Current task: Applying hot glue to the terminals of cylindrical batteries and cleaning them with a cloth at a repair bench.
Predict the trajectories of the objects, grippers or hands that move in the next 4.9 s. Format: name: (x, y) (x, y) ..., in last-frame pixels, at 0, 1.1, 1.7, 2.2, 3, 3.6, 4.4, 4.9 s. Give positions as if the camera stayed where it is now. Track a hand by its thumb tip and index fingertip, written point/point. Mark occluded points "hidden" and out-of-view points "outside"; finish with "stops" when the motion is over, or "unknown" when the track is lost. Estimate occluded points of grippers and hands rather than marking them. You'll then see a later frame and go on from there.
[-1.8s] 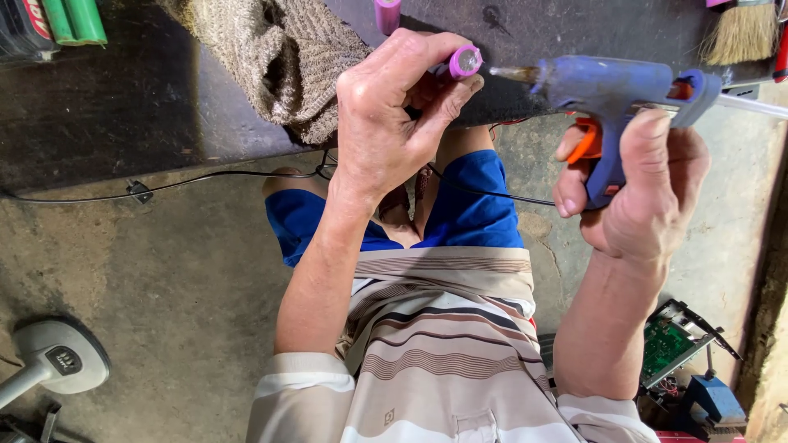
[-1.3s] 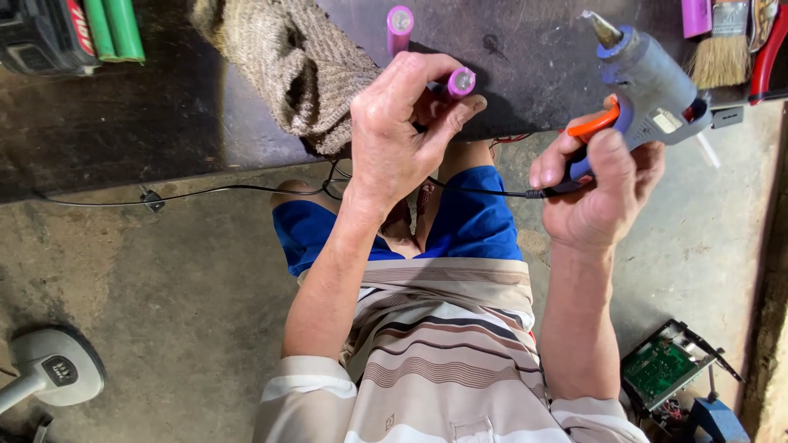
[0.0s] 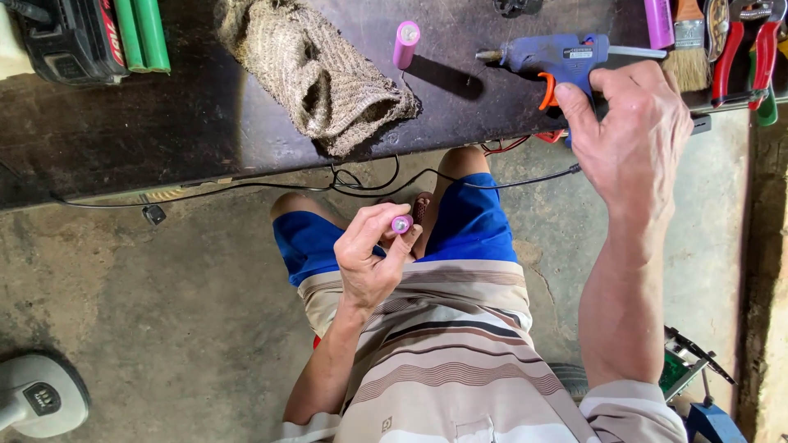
blue hot glue gun: (566, 59) (609, 64) stops
pink cylindrical battery: (401, 226) (345, 254) (355, 264) (365, 272) (369, 270) (353, 245) (327, 73) (329, 74)
beige knitted cloth: (318, 76) (325, 129) (333, 226) (355, 234) (363, 233) (393, 226) (516, 113) (460, 85)
left hand: (415, 227)/(408, 211) (357, 251)/(342, 234) (361, 257)/(356, 260) (364, 271)/(361, 262) (375, 270)/(368, 262) (373, 242)/(367, 226) (353, 86)/(327, 45) (349, 123)/(292, 77)
right hand: (560, 86)/(590, 83) (352, 176)/(359, 168) (370, 270)/(366, 238) (381, 253)/(376, 260) (380, 253)/(376, 254) (419, 216)/(403, 219) (537, 115)/(537, 105) (460, 100)/(471, 89)

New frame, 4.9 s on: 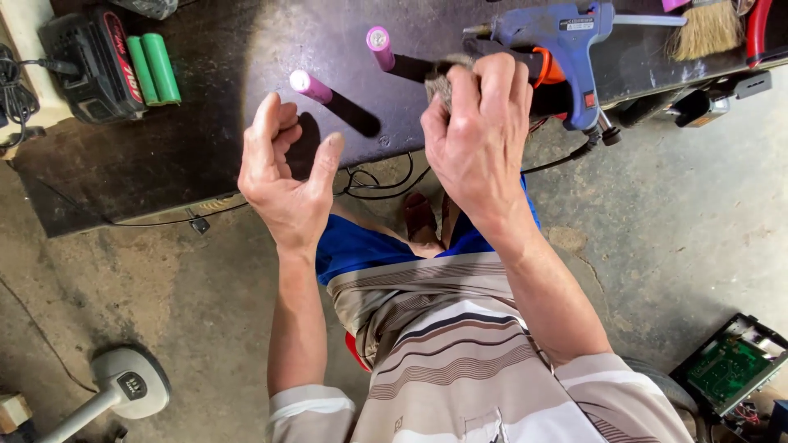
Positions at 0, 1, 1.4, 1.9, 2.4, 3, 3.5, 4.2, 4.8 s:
blue hot glue gun: (566, 34) (566, 34) (566, 34) (566, 34) (566, 34) (525, 43) (469, 71) (250, 117) (267, 122)
pink cylindrical battery: (311, 87) (311, 87) (311, 87) (311, 87) (311, 87) (330, 104) stops
beige knitted cloth: (446, 81) (425, 199) (412, 234) (248, 214) (243, 113) (210, 163) stops
left hand: (335, 134)/(275, 97) (407, 220)/(402, 206) (386, 242)/(380, 237) (216, 221)/(158, 226) (288, 130)/(232, 98) (346, 106)/(334, 104) (332, 114)/(329, 110) (331, 114)/(328, 104) (329, 116)/(326, 102)
right hand: (448, 96)/(456, 84) (487, 200)/(458, 190) (445, 203)/(440, 207) (616, 206)/(599, 236) (651, 195)/(647, 192) (551, 80)/(593, 75) (550, 85)/(620, 50) (445, 71)/(435, 29) unknown

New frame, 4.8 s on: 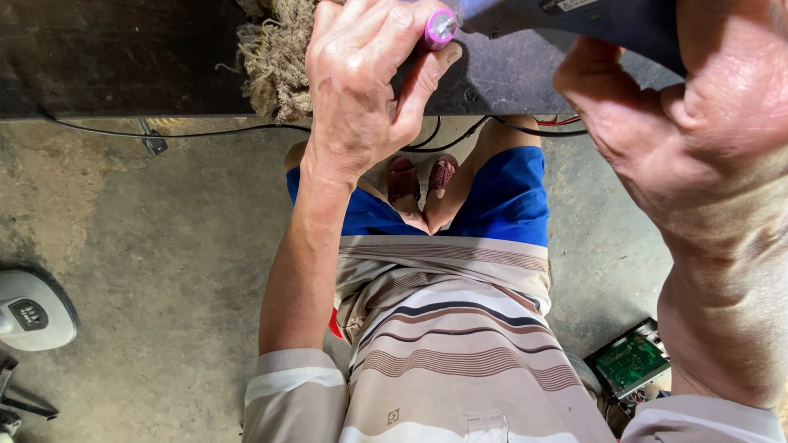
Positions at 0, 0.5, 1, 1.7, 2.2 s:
blue hot glue gun: (602, 15) (594, 32) (597, 45) (619, 52) (609, 58)
left hand: (452, 43)/(443, 21) (449, 41)/(432, 22) (448, 44)/(434, 26) (447, 45)/(429, 43) (445, 46)/(431, 49)

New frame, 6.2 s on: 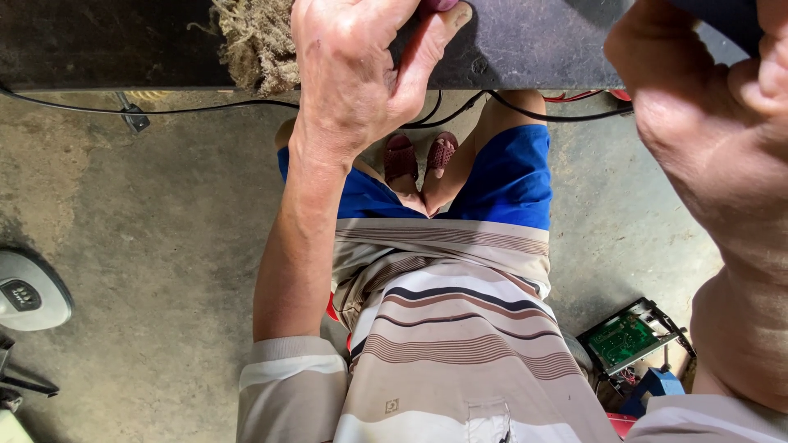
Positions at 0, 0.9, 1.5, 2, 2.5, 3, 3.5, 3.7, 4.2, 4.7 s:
blue hot glue gun: hidden (747, 32) (718, 30) (729, 26) (641, 5) (785, 37) (676, 106) (695, 104) (663, 89) (620, 72)
pink cylindrical battery: (441, 4) (441, 3) (441, 1) (441, 4) (444, 1) (441, 18) (438, 19) (437, 14) (450, 14) (455, 18)
left hand: (454, 7)/(438, 16) (454, 5)/(437, 14) (453, 5)/(437, 10) (453, 4)/(436, 13) (452, 3)/(439, 11) (454, 15)/outside (454, 14)/outside (452, 14)/outside (458, 8)/outside (461, 16)/outside

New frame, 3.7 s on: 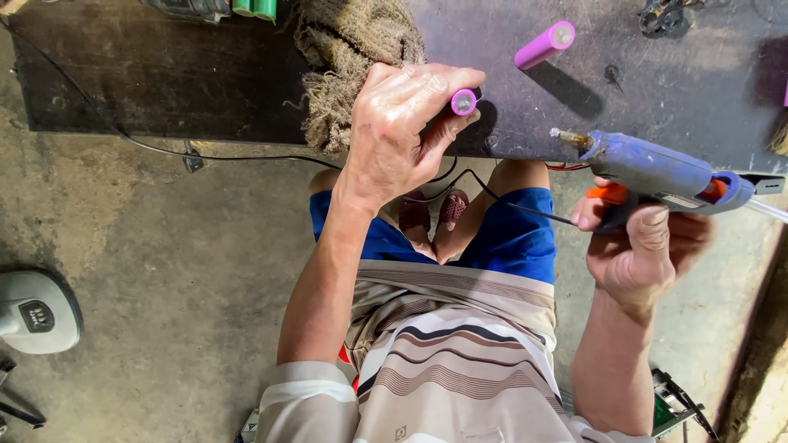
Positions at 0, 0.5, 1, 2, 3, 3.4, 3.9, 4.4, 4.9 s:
blue hot glue gun: (659, 176) (623, 163) (592, 150) (536, 183) (542, 180) (533, 181) (682, 185) (627, 140) (606, 123)
pink cylindrical battery: (462, 103) (471, 105) (474, 107) (477, 98) (475, 93) (475, 93) (472, 100) (472, 99) (474, 106)
right hand: (646, 210)/(629, 187) (607, 193)/(666, 153) (579, 176)/(621, 129) (570, 193)/(542, 187) (568, 198)/(545, 179) (560, 200)/(540, 182) (690, 207)/(717, 181) (614, 167)/(604, 161) (593, 152)/(588, 160)

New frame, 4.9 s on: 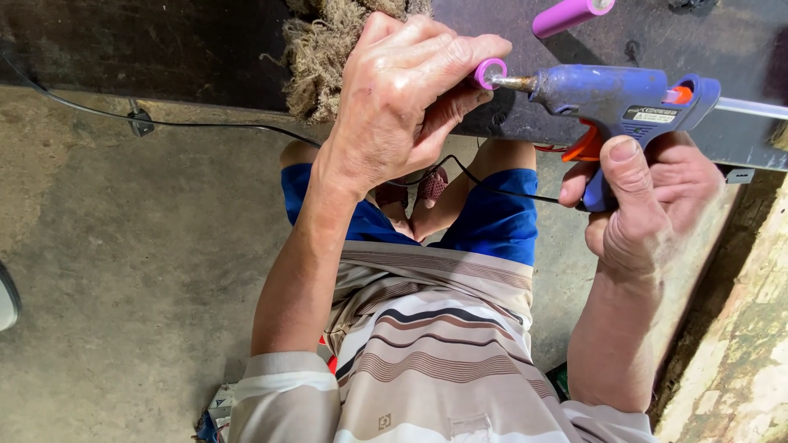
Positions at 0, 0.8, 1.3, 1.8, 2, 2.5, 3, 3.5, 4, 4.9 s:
blue hot glue gun: (625, 105) (629, 105) (633, 105) (674, 112) (664, 108) (654, 102) (656, 92) stops
left hand: (489, 80)/(502, 51) (494, 79)/(499, 61) (494, 78)/(498, 64) (496, 78)/(502, 64) (496, 80)/(499, 63) (497, 81)/(496, 65) stops
right hand: (610, 137)/(598, 144) (609, 140)/(600, 142) (614, 140)/(603, 145) (655, 156)/(683, 140) (647, 156)/(715, 130) (643, 152)/(720, 115) (646, 143)/(722, 111) (646, 143)/(732, 117) (645, 143)/(724, 130) (652, 148)/(725, 157)

